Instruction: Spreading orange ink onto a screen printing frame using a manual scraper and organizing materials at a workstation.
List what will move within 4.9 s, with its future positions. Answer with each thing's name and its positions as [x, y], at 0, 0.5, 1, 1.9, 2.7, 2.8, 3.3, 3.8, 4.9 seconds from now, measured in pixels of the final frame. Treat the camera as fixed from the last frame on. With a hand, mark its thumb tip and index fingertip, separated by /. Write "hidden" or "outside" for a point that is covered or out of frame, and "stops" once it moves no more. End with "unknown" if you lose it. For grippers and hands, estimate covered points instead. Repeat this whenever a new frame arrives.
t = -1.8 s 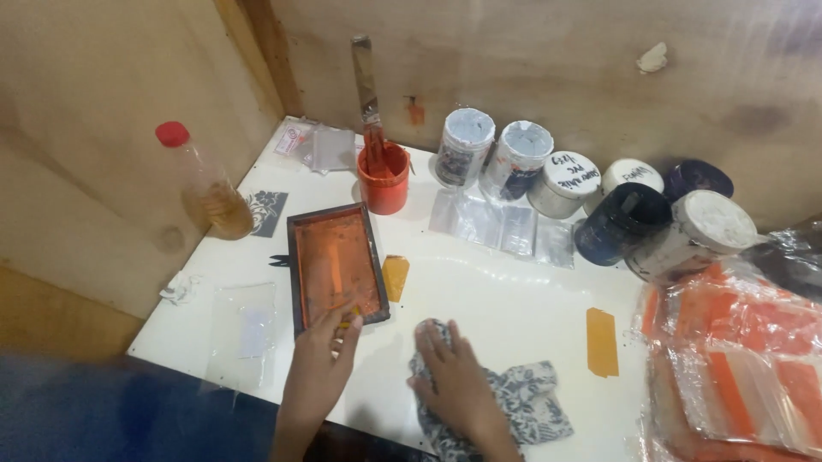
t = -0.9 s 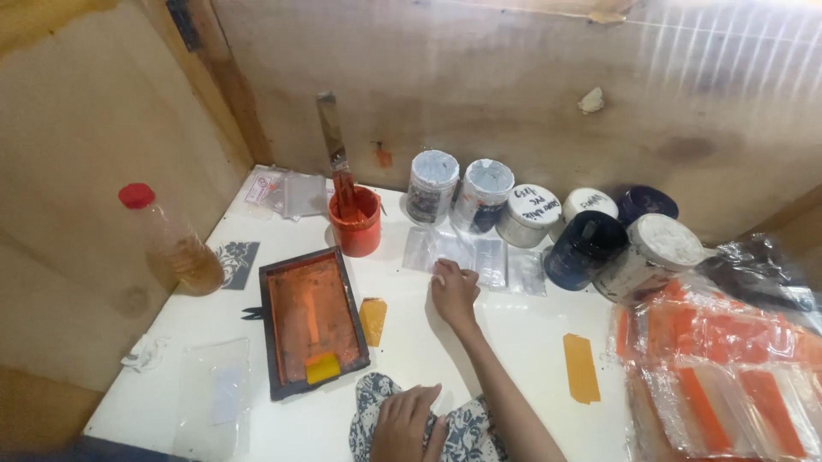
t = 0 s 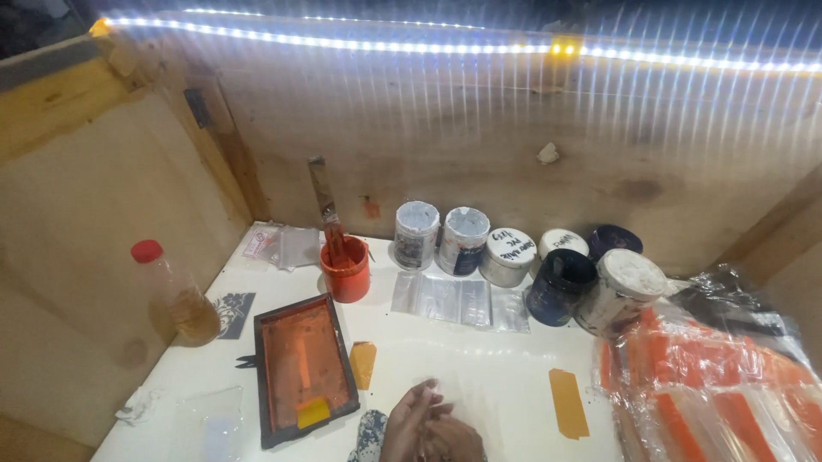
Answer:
clear plastic pouch strip: [452, 413] [447, 407] [483, 397] [476, 378] [457, 385] [458, 384] [464, 383] [464, 391] [467, 384]
left hand: [426, 390]/[436, 382] [402, 384]/[431, 385] [456, 417]/[456, 391] [422, 398]/[426, 417] [415, 397]/[401, 391] [413, 385]/[419, 393] [427, 405]/[428, 400] [403, 397]/[405, 378] [412, 409]/[398, 378]
right hand: [416, 429]/[421, 436] [466, 417]/[461, 417] [512, 414]/[518, 415] [557, 408]/[564, 406] [478, 417]/[503, 389] [481, 418]/[505, 392] [460, 418]/[479, 380] [481, 427]/[480, 410] [526, 430]/[534, 413]

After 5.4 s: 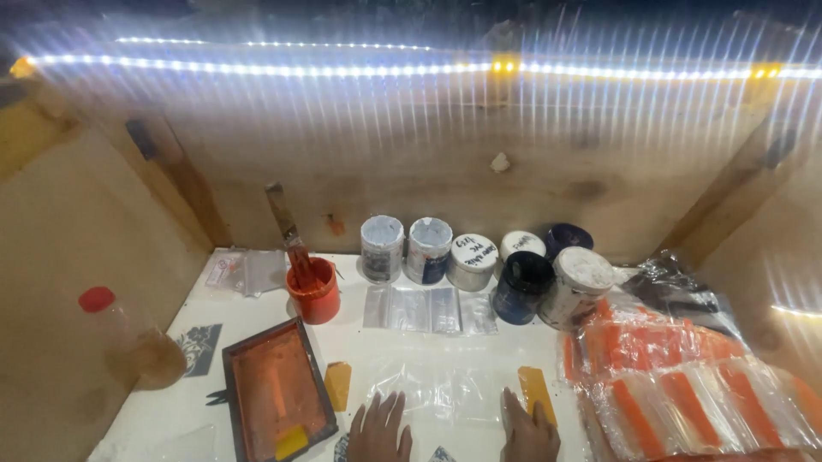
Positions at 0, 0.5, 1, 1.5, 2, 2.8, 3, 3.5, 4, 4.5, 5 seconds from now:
floral patterned cloth: [437, 456] [437, 456] [437, 456] [437, 456] [437, 456] [437, 456] [437, 456] [437, 456] [437, 456] [437, 456] outside
left hand: [407, 427]/[402, 394] [399, 412]/[397, 391] [408, 423]/[404, 395] [409, 425]/[394, 392] [416, 431]/[405, 395] [413, 431]/[387, 389] [411, 427]/[383, 387] [408, 426]/[379, 387] [408, 425]/[387, 387] [389, 418]/[380, 390] [256, 429]/[232, 419]
right hand: [521, 428]/[509, 390] [512, 423]/[511, 396] [522, 429]/[513, 391] [512, 411]/[523, 410] [503, 417]/[506, 403] [499, 418]/[504, 402] [497, 419]/[502, 403] [501, 417]/[504, 406] [500, 420]/[505, 401] [431, 456]/[444, 425] outside

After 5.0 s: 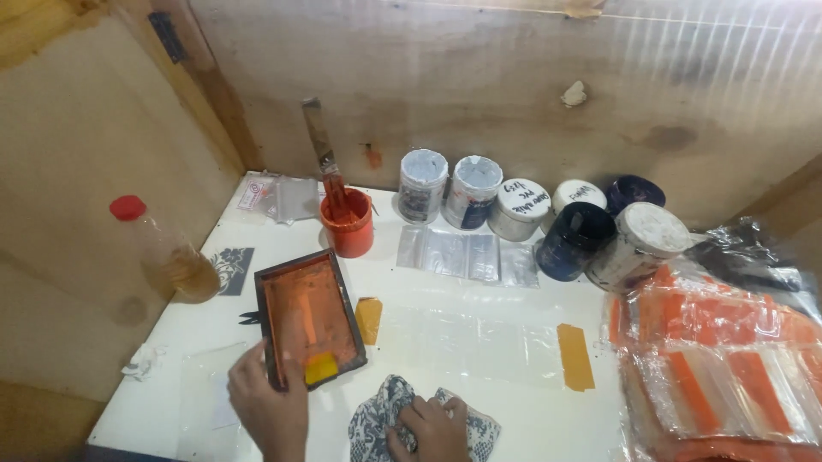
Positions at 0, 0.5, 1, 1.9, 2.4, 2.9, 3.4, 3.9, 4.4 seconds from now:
orange-inked screen printing frame: [310, 317] [309, 316] [229, 334] [396, 340] stops
floral patterned cloth: [414, 421] [401, 429] [342, 420] [255, 395] stops
left hand: [287, 356]/[263, 344] [281, 347]/[272, 363] [185, 389]/[174, 395] [354, 355]/[353, 352] [358, 352]/[357, 347] [360, 354]/[356, 343] [359, 354]/[356, 342] [359, 352]/[356, 345] [360, 343]/[356, 364]
right hand: [388, 428]/[402, 430] [360, 446]/[392, 434] [326, 421]/[335, 400] [415, 425]/[441, 368] [426, 412]/[445, 373] stops

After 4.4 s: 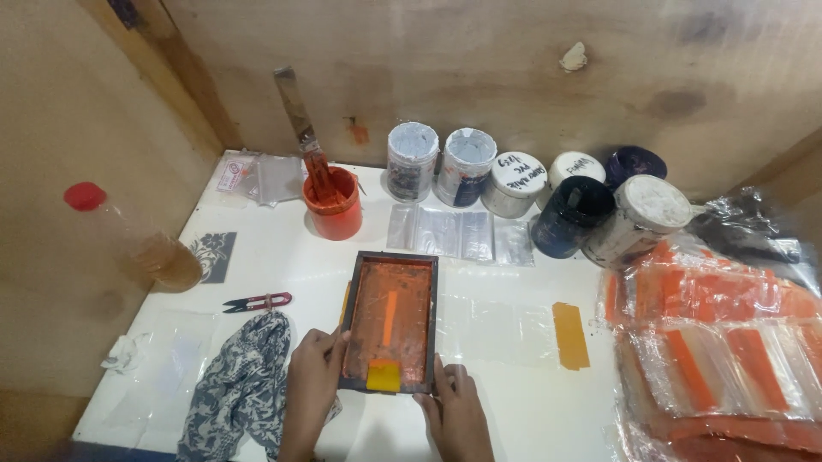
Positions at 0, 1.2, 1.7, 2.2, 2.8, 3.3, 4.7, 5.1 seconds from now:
yellow scraper: [384, 376] [380, 338] [377, 330] [385, 330] [384, 306] [370, 340] [382, 300] [375, 346]
left hand: [347, 331]/[345, 352] [318, 382]/[352, 299] [316, 382]/[350, 298] [316, 385]/[349, 301] [317, 369]/[348, 299] [328, 377]/[349, 295] [314, 382]/[347, 304] [313, 377]/[346, 304]
right hand: [421, 395]/[434, 353] [391, 350]/[387, 341] [385, 348]/[376, 329] [400, 338]/[396, 334] [401, 325]/[387, 308] [379, 356]/[369, 343] [391, 321]/[383, 303] [386, 366]/[373, 346]

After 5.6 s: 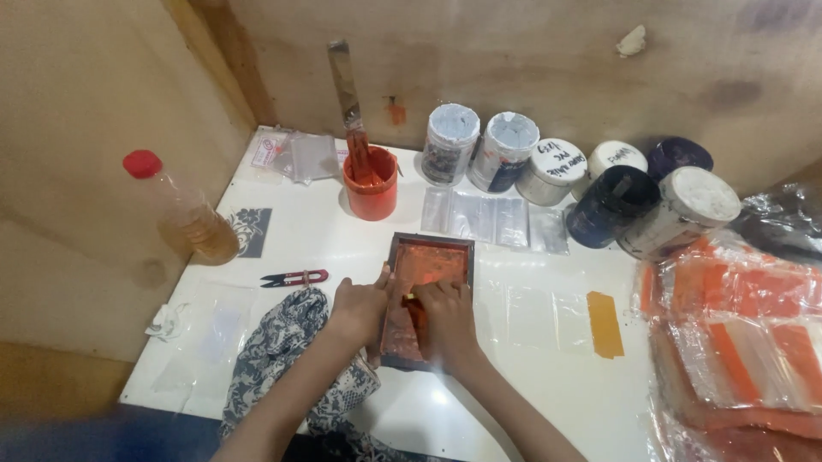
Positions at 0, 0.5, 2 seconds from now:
yellow scraper: [411, 298] [422, 350] [423, 272]
left hand: [362, 350]/[394, 281] [360, 344]/[392, 281] [371, 368]/[391, 273]
right hand: [412, 310]/[413, 300] [424, 347]/[421, 344] [425, 283]/[423, 273]

